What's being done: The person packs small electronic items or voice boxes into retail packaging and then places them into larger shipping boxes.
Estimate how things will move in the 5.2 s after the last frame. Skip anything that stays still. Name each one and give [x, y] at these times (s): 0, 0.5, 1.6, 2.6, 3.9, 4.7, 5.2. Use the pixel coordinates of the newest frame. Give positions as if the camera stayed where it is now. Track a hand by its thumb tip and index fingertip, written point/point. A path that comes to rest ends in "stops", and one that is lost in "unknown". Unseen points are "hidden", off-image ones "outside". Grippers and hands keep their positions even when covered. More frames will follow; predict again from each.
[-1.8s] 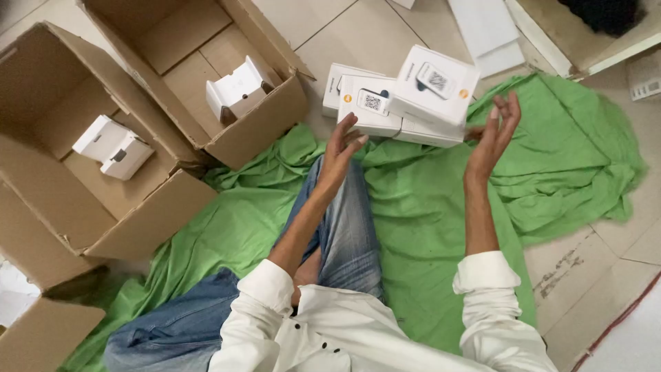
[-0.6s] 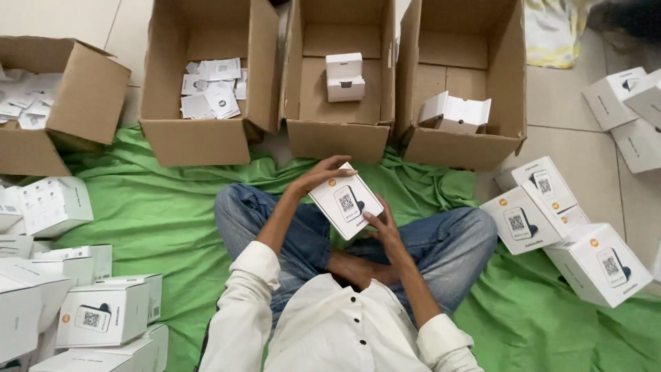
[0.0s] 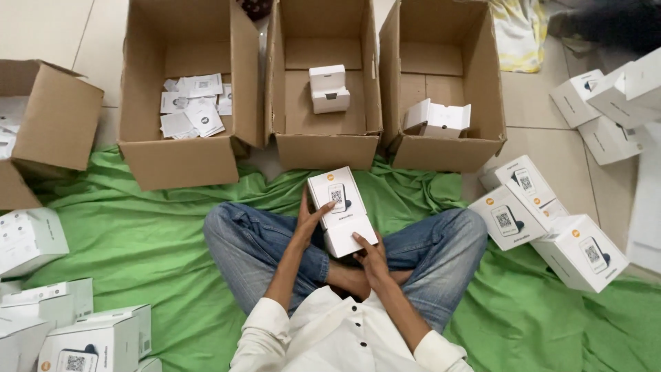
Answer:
white JioVoiceBox retail box: [342, 211] [357, 200] [356, 205] stops
white notched cardboard insert: hidden hidden [406, 176] [432, 127] [424, 122] stops
white folded cardboard tray: hidden hidden [358, 215] [358, 215] [352, 208] [345, 54] [332, 77]
left hand: [331, 204]/[308, 183] [328, 199]/[321, 183] [385, 194]/[392, 156] [408, 124]/[416, 109] [352, 203]/[351, 192] [330, 76]/[331, 67] [322, 81]/[321, 75]
right hand: [357, 236]/[369, 226] [379, 205]/[390, 180] [426, 201]/[425, 162] [453, 141]/[448, 106] [368, 218]/[364, 204] [375, 71]/[366, 57] [351, 84]/[344, 68]

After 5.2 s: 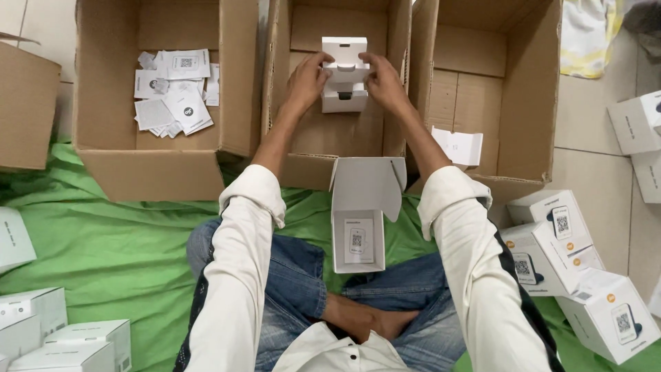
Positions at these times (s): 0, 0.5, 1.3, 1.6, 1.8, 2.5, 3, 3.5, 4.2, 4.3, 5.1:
white JioVoiceBox retail box: [358, 234] [358, 234] [358, 234] [358, 234] [360, 211] [354, 214] [354, 214] [354, 214] [354, 214] [349, 211] [350, 205]
white folded cardboard tray: [345, 62] [343, 77] stops
white QR code leaflet: [358, 241] [358, 241] [358, 241] [358, 241] [359, 238] [360, 228] [312, 193] [212, 153] [144, 82] stops
left hand: [331, 72]/[331, 62] [333, 97]/[331, 67] [342, 114]/[337, 83] [373, 239]/[375, 225] [359, 237]/[368, 206] [361, 250]/[366, 220] [303, 208]/[304, 199] [168, 196]/[167, 170] [298, 192]/[302, 175] [309, 187]/[316, 173] [336, 237]/[324, 214]
right hand: [368, 80]/[361, 57] [375, 89]/[357, 68] [400, 114]/[393, 93] [399, 243]/[391, 233] [375, 255]/[370, 239] [373, 248]/[376, 229] [394, 227]/[389, 214] [219, 183]/[214, 167] [404, 194]/[395, 185] [389, 190]/[381, 174] [372, 231]/[379, 214]

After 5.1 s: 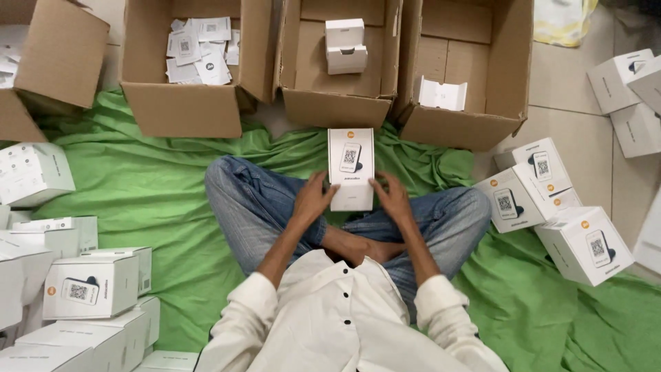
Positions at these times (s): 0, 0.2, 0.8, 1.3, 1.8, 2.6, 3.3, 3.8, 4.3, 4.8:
white JioVoiceBox retail box: [351, 168] [348, 171] [352, 165] [355, 186] [157, 201] outside hidden hidden hidden hidden
white JioVoiceBox retail box: [511, 202] [511, 202] [511, 202] [511, 202] [511, 202] [511, 202] [511, 202] [525, 211] [460, 197] [360, 193]
left hand: [337, 186]/[328, 167] [334, 195]/[326, 177] [339, 182]/[326, 162] [333, 189]/[328, 168] [189, 257]/[138, 242] [23, 335]/[27, 310] [426, 175]/[446, 181] [507, 205]/[504, 181] [418, 182]/[427, 173] [333, 193]/[329, 183]
right hand: [371, 181]/[377, 170] [367, 190]/[372, 182] [367, 188]/[378, 167] [390, 188]/[380, 179] [191, 220]/[183, 182] [58, 327]/[25, 316] [549, 205]/[561, 189] [535, 243]/[555, 236] [512, 222]/[550, 194] [382, 201]/[387, 185]

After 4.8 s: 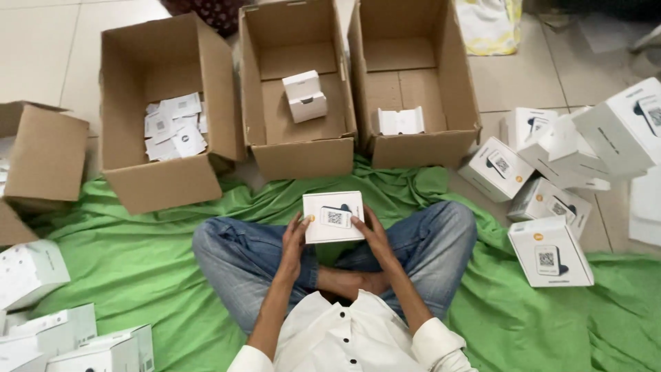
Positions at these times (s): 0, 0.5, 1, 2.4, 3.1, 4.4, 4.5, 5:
white JioVoiceBox retail box: [334, 217] [334, 202] [344, 202] [337, 206] stops
white notched cardboard insert: hidden hidden hidden [417, 99] [402, 123] stops
white folded cardboard tray: hidden hidden hidden [338, 210] [338, 210] [338, 216] [340, 215] [320, 83]
left hand: [306, 222]/[303, 213] [323, 202]/[298, 184] [315, 201]/[311, 186] [394, 114]/[394, 70] [375, 120]/[376, 122] [324, 226]/[326, 220] [324, 225]/[327, 221] [293, 103]/[296, 88]
right hand: [354, 221]/[358, 205] [337, 228]/[355, 222] [347, 199]/[348, 192] [441, 116]/[442, 70] [419, 123]/[417, 104] [350, 216]/[342, 200] [350, 212]/[342, 196] [336, 71]/[336, 49]

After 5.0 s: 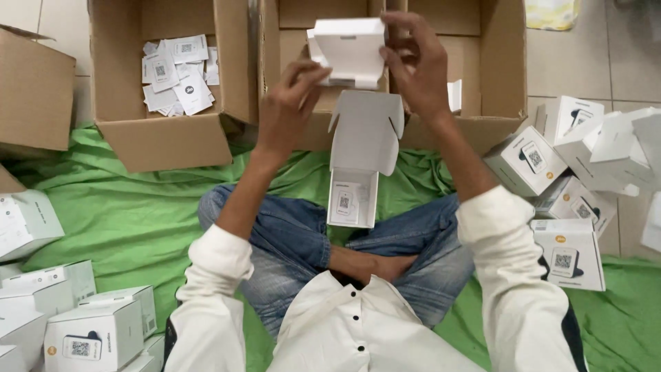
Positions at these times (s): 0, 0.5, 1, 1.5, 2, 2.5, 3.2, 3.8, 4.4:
white JioVoiceBox retail box: [353, 193] [353, 193] [353, 193] [353, 193] [349, 191] [349, 192] [337, 196] [337, 196] [340, 190]
white folded cardboard tray: [348, 52] [325, 47] [324, 60] [322, 53] stops
white QR code leaflet: [345, 203] [345, 203] [345, 203] [345, 203] hidden hidden [297, 185] [148, 72] [148, 72]
left hand: [320, 87]/[327, 69] [318, 54]/[321, 41] [320, 72]/[318, 43] [344, 202]/[345, 190] [346, 194]/[349, 180] [338, 216]/[343, 186] [274, 192]/[271, 188] [151, 123]/[125, 113] [313, 157]/[320, 147]
right hand: [380, 50]/[385, 20] [349, 25]/[333, 9] [348, 39]/[328, 11] [378, 212]/[370, 203] [355, 201]/[353, 186] [356, 203]/[350, 192] [273, 206]/[268, 182] [225, 155]/[213, 135] [382, 161]/[379, 145]

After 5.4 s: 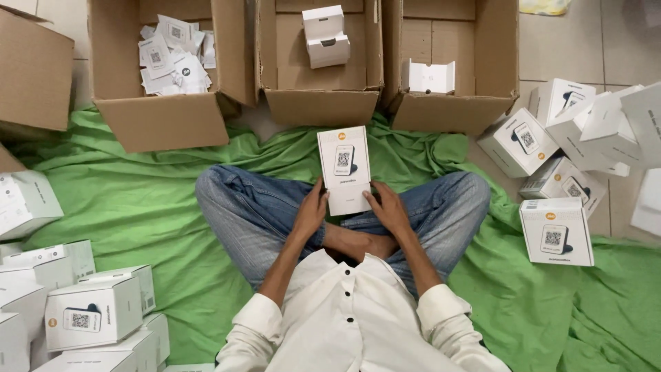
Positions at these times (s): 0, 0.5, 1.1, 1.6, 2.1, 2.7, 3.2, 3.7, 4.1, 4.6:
white JioVoiceBox retail box: [345, 170] [349, 159] [358, 173] [205, 184] outside outside hidden hidden hidden hidden
white JioVoiceBox retail box: [556, 232] [556, 232] [556, 232] [556, 232] [556, 232] [556, 232] [556, 232] [554, 233] [550, 231] [353, 171]
left hand: [330, 191]/[319, 174] [334, 183]/[324, 166] [336, 191]/[329, 167] [216, 242]/[176, 225] outside [39, 342]/[20, 322] [369, 183]/[387, 180] [532, 236]/[521, 211] [538, 247]/[526, 212] [355, 199]/[345, 181]
right hand: [366, 190]/[371, 179] [372, 180]/[376, 169] [390, 184]/[381, 176] [239, 204]/[236, 169] outside [160, 280]/[144, 266] [505, 190]/[502, 175] [593, 255]/[614, 257] [580, 266]/[620, 269] [382, 203]/[393, 186]

